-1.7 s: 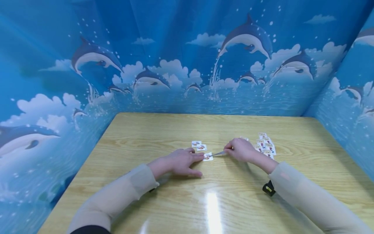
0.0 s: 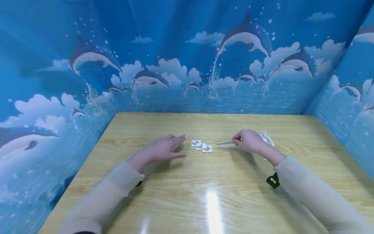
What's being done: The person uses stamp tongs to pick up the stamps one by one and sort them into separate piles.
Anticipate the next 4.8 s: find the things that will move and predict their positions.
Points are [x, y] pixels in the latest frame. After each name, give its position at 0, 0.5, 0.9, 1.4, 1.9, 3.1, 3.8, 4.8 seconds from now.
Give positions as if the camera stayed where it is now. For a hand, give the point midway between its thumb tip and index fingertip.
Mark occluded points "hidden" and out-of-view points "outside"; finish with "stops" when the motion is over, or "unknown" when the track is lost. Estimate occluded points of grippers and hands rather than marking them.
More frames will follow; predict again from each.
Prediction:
metal stamp tongs: [227, 143] [248, 135] [258, 135] [258, 135] [257, 136] [255, 135] [268, 135] [291, 151]
white stamp with blue figure: hidden [243, 141] [243, 141] [243, 141] [243, 141] [242, 139] [255, 138] [278, 156]
left hand: [186, 146] [216, 145] [234, 148] [243, 152] [244, 154] [244, 155] [241, 151] [197, 144]
right hand: [232, 141] [252, 134] [264, 134] [264, 134] [262, 134] [259, 133] [274, 132] [298, 149]

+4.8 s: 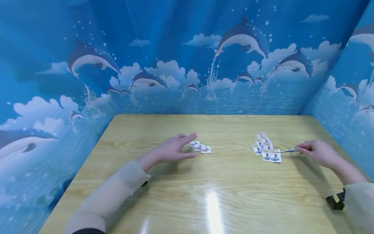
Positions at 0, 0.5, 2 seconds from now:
metal stamp tongs: [289, 151] [288, 152] [243, 162]
left hand: [196, 145] [178, 144] [165, 126]
right hand: [296, 149] [295, 150] [248, 166]

